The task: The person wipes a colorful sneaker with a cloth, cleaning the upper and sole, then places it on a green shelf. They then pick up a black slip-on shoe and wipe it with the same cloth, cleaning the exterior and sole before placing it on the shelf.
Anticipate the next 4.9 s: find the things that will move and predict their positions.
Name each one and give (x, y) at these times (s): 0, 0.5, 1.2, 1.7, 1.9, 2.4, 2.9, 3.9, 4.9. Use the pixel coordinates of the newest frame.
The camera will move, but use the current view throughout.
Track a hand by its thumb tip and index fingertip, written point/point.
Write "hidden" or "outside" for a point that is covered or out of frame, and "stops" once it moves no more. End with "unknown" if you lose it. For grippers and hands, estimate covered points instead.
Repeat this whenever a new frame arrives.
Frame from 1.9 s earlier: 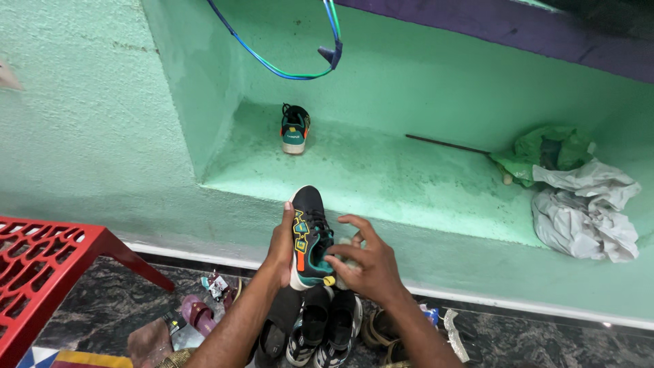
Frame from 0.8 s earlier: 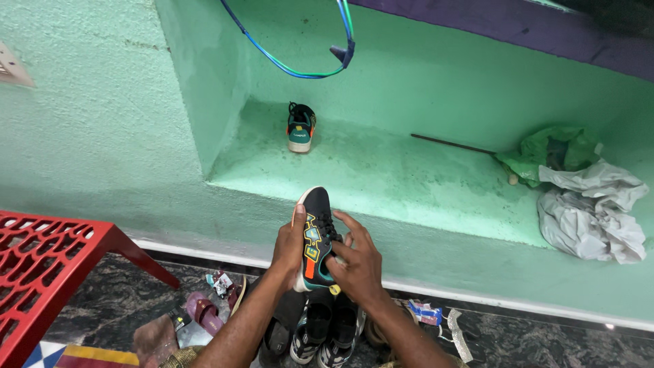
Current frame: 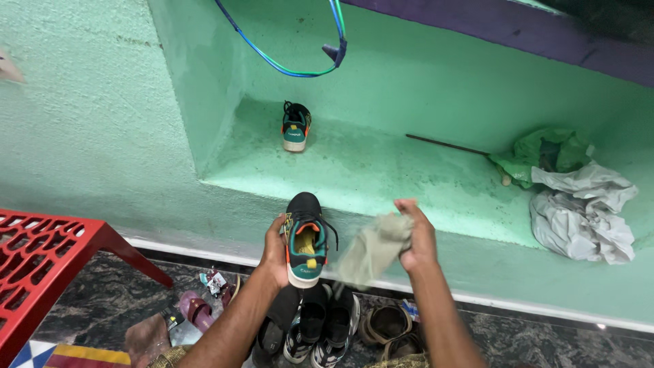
colorful black, teal and orange sneaker: (305, 240) (308, 243) (305, 239) (321, 221) (326, 215) (326, 224) (321, 216) (314, 214) (336, 232)
pale grey-green wiping cloth: (374, 248) (330, 268) (332, 231) (345, 240) (348, 232) (384, 207) (305, 246) (339, 226) (379, 208)
left hand: (284, 215)/(315, 226) (300, 217)/(322, 230) (294, 210)/(315, 228) (316, 222)/(319, 212) (334, 251)/(319, 210) (314, 237)/(317, 228) (302, 230)/(307, 234) (298, 227)/(312, 216) (322, 260)/(323, 224)
right hand: (403, 202)/(394, 199) (332, 250)/(333, 241) (333, 241)/(333, 227) (337, 239)/(343, 229) (339, 238)/(349, 224) (387, 211)/(400, 191) (317, 266)/(304, 252) (331, 236)/(347, 201) (394, 227)/(381, 202)

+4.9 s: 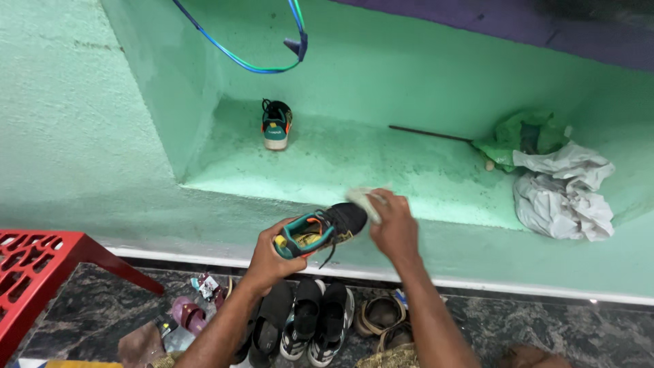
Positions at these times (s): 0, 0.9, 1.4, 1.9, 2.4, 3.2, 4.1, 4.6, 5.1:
colorful black, teal and orange sneaker: (320, 230) (327, 257) (335, 235) (332, 236) (316, 243) (306, 223) (268, 208) (257, 202) (234, 140)
pale grey-green wiping cloth: (364, 202) (329, 215) (364, 208) (361, 202) (343, 198) (307, 213) (356, 187) (345, 200) (345, 200)
left hand: (307, 259)/(307, 222) (304, 275)/(328, 240) (308, 272)/(328, 233) (324, 266)/(314, 224) (299, 233)/(316, 232) (311, 244)/(309, 230) (251, 214)/(270, 204) (242, 209)/(260, 200) (239, 193)/(231, 188)
right hand: (380, 220)/(365, 197) (358, 234)/(336, 214) (375, 212)/(367, 195) (351, 212)/(359, 195) (358, 212)/(351, 198) (314, 233)/(320, 204) (353, 206)/(369, 192) (268, 258)/(281, 216) (239, 169)/(247, 148)

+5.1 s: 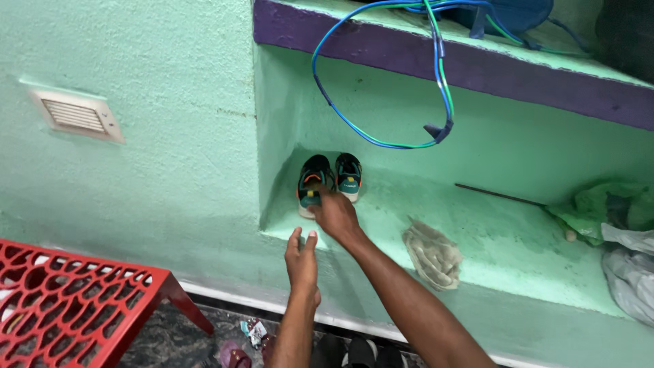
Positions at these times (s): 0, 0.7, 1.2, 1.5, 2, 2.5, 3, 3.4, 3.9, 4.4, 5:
colorful black, teal and orange sneaker: (315, 184) (308, 171) stops
colorful black, teal and orange sneaker: (348, 176) (347, 179) (332, 178) (328, 178) (333, 172) stops
black slip-on shoe: (362, 354) (362, 354) (362, 354) (362, 354) (362, 354) (362, 354) (362, 354) (362, 354) (362, 354) (364, 333) (362, 300)
left hand: (313, 233)/(301, 227) (313, 236)/(303, 232) (316, 235)/(315, 230) (314, 234)/(316, 231) (313, 235)/(319, 233) (312, 233)/(319, 236) (328, 265)/(327, 261) (352, 288)/(347, 290) (374, 303)/(371, 302) (371, 299)/(366, 301) (321, 258)/(310, 258)
right hand: (311, 209)/(318, 190) (339, 201)/(366, 169) (324, 203)/(344, 172) (318, 201)/(337, 171) (321, 199)/(334, 177) (319, 204)/(340, 182) (352, 277)/(363, 240) (384, 313)/(388, 283) (372, 319)/(370, 299) (359, 357)/(362, 347) (370, 337)/(372, 323)

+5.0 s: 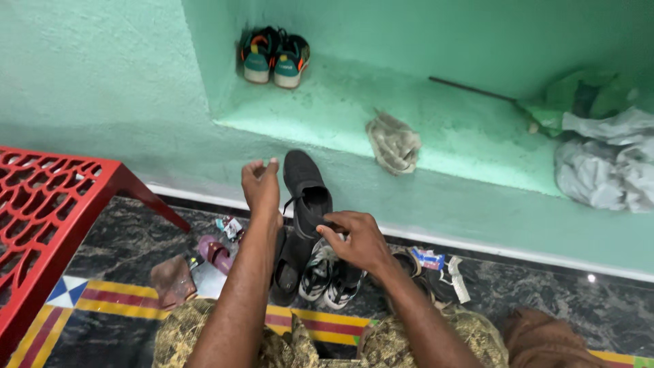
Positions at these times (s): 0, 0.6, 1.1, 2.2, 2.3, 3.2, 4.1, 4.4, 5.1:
pale grey-green wiping cloth: (393, 142) (393, 142) (393, 142) (385, 137) (387, 144) (419, 158) (359, 158) (364, 215) (406, 153)
black slip-on shoe: (308, 192) (316, 184) (335, 186) (334, 177) (333, 177) (350, 193) (340, 199) (322, 165) (348, 202)
left hand: (273, 157)/(264, 159) (297, 164)/(323, 172) (324, 175)/(330, 167) (323, 160)/(339, 171) (328, 163)/(332, 158) (347, 192)/(342, 164) (327, 175)/(345, 179) (297, 152)/(317, 155) (335, 206)/(346, 179)
right hand: (320, 230)/(324, 219) (322, 229)/(327, 212) (337, 205)/(340, 196) (377, 160)/(394, 141) (384, 159)/(398, 143) (422, 154)/(437, 128) (359, 196)/(356, 157) (361, 205)/(365, 183) (411, 141)/(425, 129)

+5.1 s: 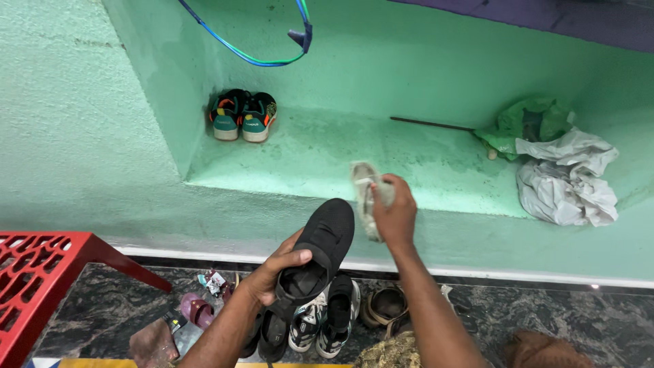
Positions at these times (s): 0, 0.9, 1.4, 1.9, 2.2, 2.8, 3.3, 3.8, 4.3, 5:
pale grey-green wiping cloth: (369, 198) (348, 210) (286, 289) (306, 235) (358, 212) (335, 237) (289, 270) (306, 253) (339, 228) (340, 242)
black slip-on shoe: (317, 250) (292, 219) (275, 212) (300, 220) (304, 229) (301, 210) (277, 212) (289, 213) (295, 224) (295, 209)
left hand: (307, 255)/(319, 227) (278, 223)/(298, 225) (262, 218)/(286, 215) (277, 227)/(300, 234) (295, 229)/(304, 221) (267, 205)/(290, 203) (257, 202)/(267, 197) (282, 211)/(276, 208) (296, 219)/(304, 226) (310, 224)/(290, 212)
right hand: (374, 186)/(384, 175) (352, 213)/(353, 189) (295, 300)/(285, 272) (303, 243)/(308, 215) (361, 201)/(362, 197) (337, 228)/(334, 214) (292, 288)/(290, 262) (307, 265)/(316, 237) (338, 232)/(350, 203) (349, 240)/(342, 221)

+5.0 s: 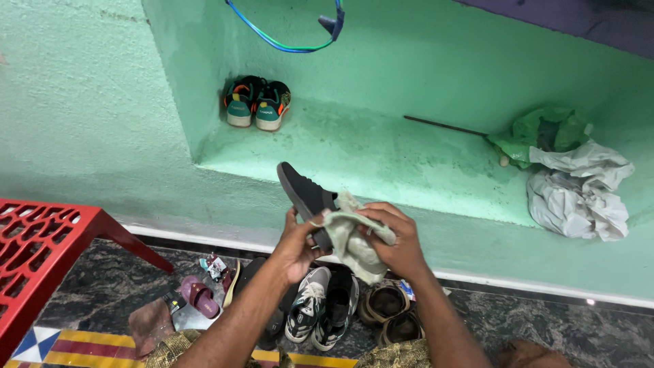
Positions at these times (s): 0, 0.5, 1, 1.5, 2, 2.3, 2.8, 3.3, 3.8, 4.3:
pale grey-green wiping cloth: (354, 237) (334, 235) (370, 210) (348, 227) (394, 208) (387, 202) (306, 238) (401, 192) (384, 203) (386, 206)
black slip-on shoe: (308, 201) (346, 208) (338, 230) (347, 220) (352, 221) (343, 218) (336, 221) (334, 223) (330, 219) (336, 221)
left hand: (323, 217)/(302, 204) (339, 246)/(328, 220) (338, 260)/(324, 222) (328, 262)/(323, 225) (335, 253)/(331, 207) (340, 239)/(327, 201) (316, 228)/(318, 220) (325, 245)/(319, 207) (323, 238)/(315, 203) (314, 249)/(307, 210)
right hand: (361, 236)/(355, 217) (341, 263)/(324, 234) (369, 220)/(375, 196) (343, 239)/(350, 219) (400, 194)/(394, 190) (386, 202)/(393, 190) (307, 256)/(306, 233) (401, 196)/(413, 174) (385, 220)/(385, 202) (373, 210)/(376, 195)

